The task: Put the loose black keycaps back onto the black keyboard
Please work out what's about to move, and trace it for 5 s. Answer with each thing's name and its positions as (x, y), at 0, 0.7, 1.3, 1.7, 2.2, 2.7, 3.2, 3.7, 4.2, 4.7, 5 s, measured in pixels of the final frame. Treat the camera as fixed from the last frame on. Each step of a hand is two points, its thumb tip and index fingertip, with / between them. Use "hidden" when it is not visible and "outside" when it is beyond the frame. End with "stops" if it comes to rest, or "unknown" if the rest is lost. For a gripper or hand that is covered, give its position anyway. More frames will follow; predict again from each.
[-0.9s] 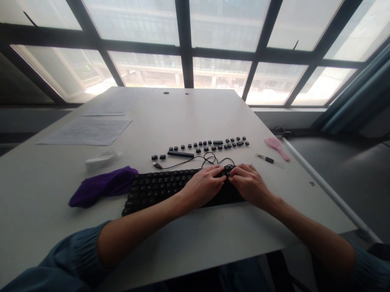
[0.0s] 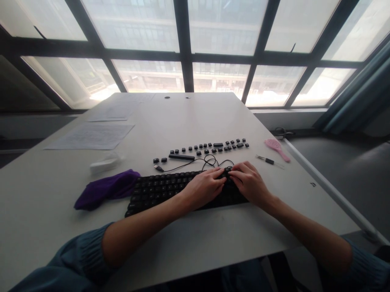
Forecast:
right hand: (232, 176)/(228, 176) (230, 175)/(226, 178) (230, 173)/(227, 176) (230, 174)/(226, 177) (229, 184)/(223, 173) (234, 179)/(228, 175) (231, 175)/(227, 177) stops

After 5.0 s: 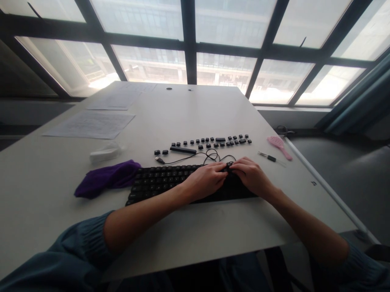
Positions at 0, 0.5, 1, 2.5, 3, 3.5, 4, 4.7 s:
left hand: (225, 178)/(229, 178) (225, 177)/(229, 178) (224, 177)/(231, 172) (222, 178)/(225, 164) (231, 181)/(233, 169) stops
right hand: (233, 168)/(228, 170) (233, 169)/(228, 174) (232, 176)/(226, 170) (239, 171)/(234, 157) (240, 163)/(236, 163) (234, 163)/(231, 163) stops

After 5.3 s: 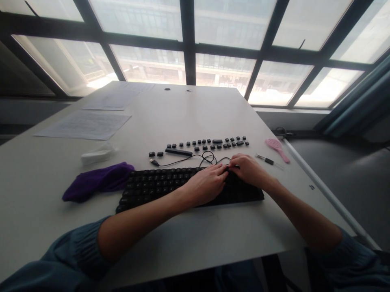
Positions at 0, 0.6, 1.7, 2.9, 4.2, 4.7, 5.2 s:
left hand: (224, 183)/(230, 173) (224, 183)/(230, 174) (229, 173)/(232, 166) (227, 178)/(231, 178) (226, 180)/(230, 182) stops
right hand: (231, 168)/(229, 172) (237, 176)/(234, 175) (235, 159)/(234, 161) (235, 172)/(229, 173) (235, 173)/(231, 178) (237, 174)/(233, 179) (239, 180)/(237, 179)

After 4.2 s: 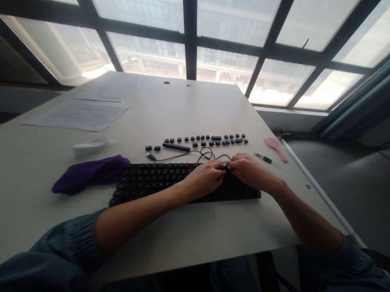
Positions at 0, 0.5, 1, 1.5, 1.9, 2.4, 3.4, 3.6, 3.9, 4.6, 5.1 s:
right hand: (232, 170)/(228, 174) (234, 170)/(230, 176) (236, 177)/(234, 176) (233, 179)/(231, 178) (231, 180)/(224, 181) (235, 176)/(227, 177) (231, 175)/(230, 181) (231, 175)/(231, 180) (234, 179)/(233, 181) (245, 164)/(240, 164) (241, 178)/(238, 177)

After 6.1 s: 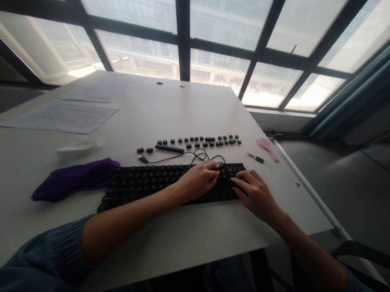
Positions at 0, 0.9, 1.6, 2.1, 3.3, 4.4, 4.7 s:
left hand: (217, 177)/(221, 178) (230, 174)/(231, 176) (236, 189)/(236, 172) (234, 190)/(237, 172) (243, 188)/(246, 170) (233, 186)/(240, 181) (233, 187)/(240, 181)
right hand: (236, 187)/(230, 181) (252, 173)/(246, 170) (239, 182)/(230, 172) (238, 181)/(230, 172) (244, 163)/(244, 160) (247, 168)/(245, 163) (240, 169)/(236, 165)

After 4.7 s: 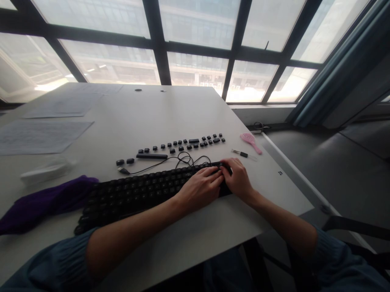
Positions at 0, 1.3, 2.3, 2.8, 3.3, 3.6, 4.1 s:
left hand: (219, 186)/(225, 179) (222, 179)/(223, 179) (224, 181)/(223, 183) (224, 181)/(224, 182) (223, 180)/(223, 182) (223, 179)/(224, 180) (223, 185)/(225, 180)
right hand: (224, 167)/(220, 164) (230, 160)/(230, 158) (230, 161)/(230, 159) (230, 162)/(229, 159) (229, 164)/(224, 161) (229, 164)/(225, 161) (238, 156)/(235, 154)

